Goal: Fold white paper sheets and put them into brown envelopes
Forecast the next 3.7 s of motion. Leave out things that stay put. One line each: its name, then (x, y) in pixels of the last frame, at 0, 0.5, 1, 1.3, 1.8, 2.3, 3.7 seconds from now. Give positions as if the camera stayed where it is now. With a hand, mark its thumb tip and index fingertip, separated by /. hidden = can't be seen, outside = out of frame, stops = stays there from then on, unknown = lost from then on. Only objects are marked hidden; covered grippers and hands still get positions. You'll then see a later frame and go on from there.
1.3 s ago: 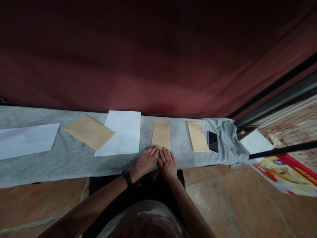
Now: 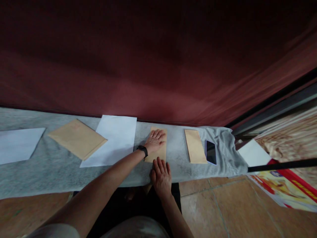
left hand: (164, 143)/(166, 135) (159, 155)/(163, 150) (156, 174)/(159, 161) (153, 180)/(157, 163) (151, 181)/(155, 163) (151, 180)/(154, 162) (155, 158)/(157, 146)

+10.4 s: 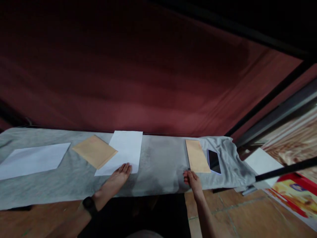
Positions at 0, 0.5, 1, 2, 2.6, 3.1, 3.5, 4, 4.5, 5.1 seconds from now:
white paper sheet: (123, 152) (129, 159) (151, 167) (160, 139) (155, 166) (154, 159) stops
left hand: (122, 176)/(132, 169) (137, 179)/(148, 173) (139, 168)/(138, 162) (143, 141)/(141, 142) (138, 170)/(141, 169) (141, 167)/(140, 170) (140, 166)/(138, 162) (157, 169)/(159, 159) (156, 171)/(156, 159) (155, 170)/(155, 159)
right hand: (187, 170)/(185, 174) (165, 167)/(163, 170) (166, 167)/(166, 168) (176, 147)/(176, 147) (171, 174)/(170, 171) (170, 166)/(169, 167) (170, 164)/(171, 158) (158, 163)/(157, 155) (166, 163)/(169, 155) (167, 160)/(168, 160)

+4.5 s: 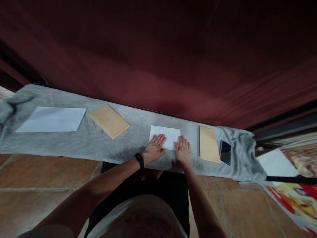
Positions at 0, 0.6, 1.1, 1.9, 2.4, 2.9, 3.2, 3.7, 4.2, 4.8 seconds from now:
white paper sheet: (164, 138) (165, 138) (176, 132) (169, 145) (170, 145) (170, 144) (170, 145) (172, 142) stops
left hand: (166, 150)/(166, 139) (165, 150)/(166, 139) (152, 134)/(151, 124) (173, 141)/(176, 135) (161, 155)/(166, 144) (161, 160)/(165, 153) (157, 159)/(166, 157) (164, 148)/(165, 147) (160, 140)/(162, 131) (167, 145)/(167, 136)
right hand: (176, 144)/(180, 137) (178, 142)/(178, 143) (184, 148)/(179, 145) (170, 163)/(167, 156) (172, 164)/(171, 154) (176, 151)/(176, 144) (183, 151)/(179, 144) (180, 153)/(177, 151) (181, 150)/(183, 143) (176, 148)/(180, 141)

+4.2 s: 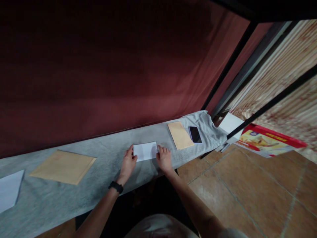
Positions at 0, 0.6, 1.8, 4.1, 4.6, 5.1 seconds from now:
white paper sheet: (145, 151) (147, 151) (147, 145) (154, 144) (154, 152) (152, 151)
left hand: (135, 156)/(133, 146) (143, 157)/(141, 148) (147, 154)/(148, 153) (152, 148)/(149, 142) unknown
right hand: (158, 154)/(158, 147) (153, 155)/(154, 146) (159, 156)/(154, 157) (155, 152)/(153, 145) (168, 152)/(167, 146) (157, 156)/(157, 148)

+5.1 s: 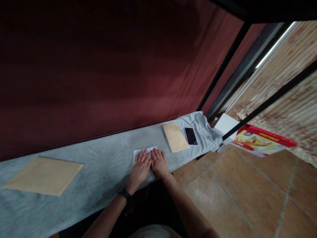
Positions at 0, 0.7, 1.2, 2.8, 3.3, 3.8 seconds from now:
white paper sheet: (145, 155) (146, 157) (148, 155) (151, 159) stops
brown envelope: (46, 175) (46, 175) (46, 175) (46, 175) (45, 176) (55, 175)
left hand: (147, 162)/(148, 153) (157, 158)/(159, 151) (149, 153)/(149, 148) (139, 158)/(138, 160) (67, 185)/(64, 183) (82, 181)/(86, 175)
right hand: (151, 160)/(151, 151) (156, 169)/(153, 161) (156, 169)/(153, 162) (157, 160)/(157, 158) (160, 160)/(159, 157) (162, 158)/(166, 150)

